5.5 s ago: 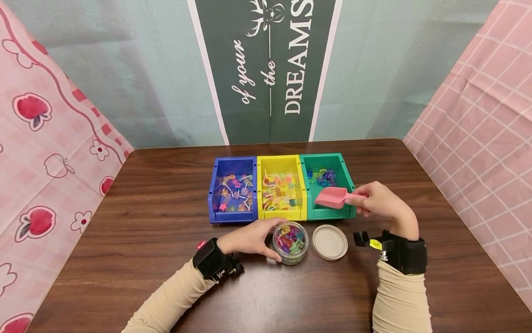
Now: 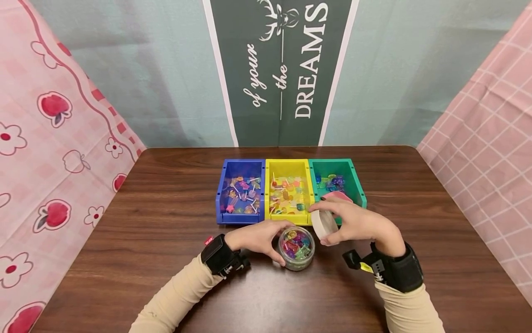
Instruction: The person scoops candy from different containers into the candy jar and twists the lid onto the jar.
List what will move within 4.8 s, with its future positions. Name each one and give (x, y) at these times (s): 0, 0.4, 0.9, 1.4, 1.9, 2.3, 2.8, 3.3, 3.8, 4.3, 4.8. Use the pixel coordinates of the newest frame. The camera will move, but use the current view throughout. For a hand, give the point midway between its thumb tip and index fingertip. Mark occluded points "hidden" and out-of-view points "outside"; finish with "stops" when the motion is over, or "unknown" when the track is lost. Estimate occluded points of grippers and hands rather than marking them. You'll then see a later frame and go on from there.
round beige jar lid: (324, 226) (320, 223) (304, 226) (300, 234) (293, 242) stops
right hand: (321, 228) (322, 222) (315, 225) (307, 237) (296, 247) stops

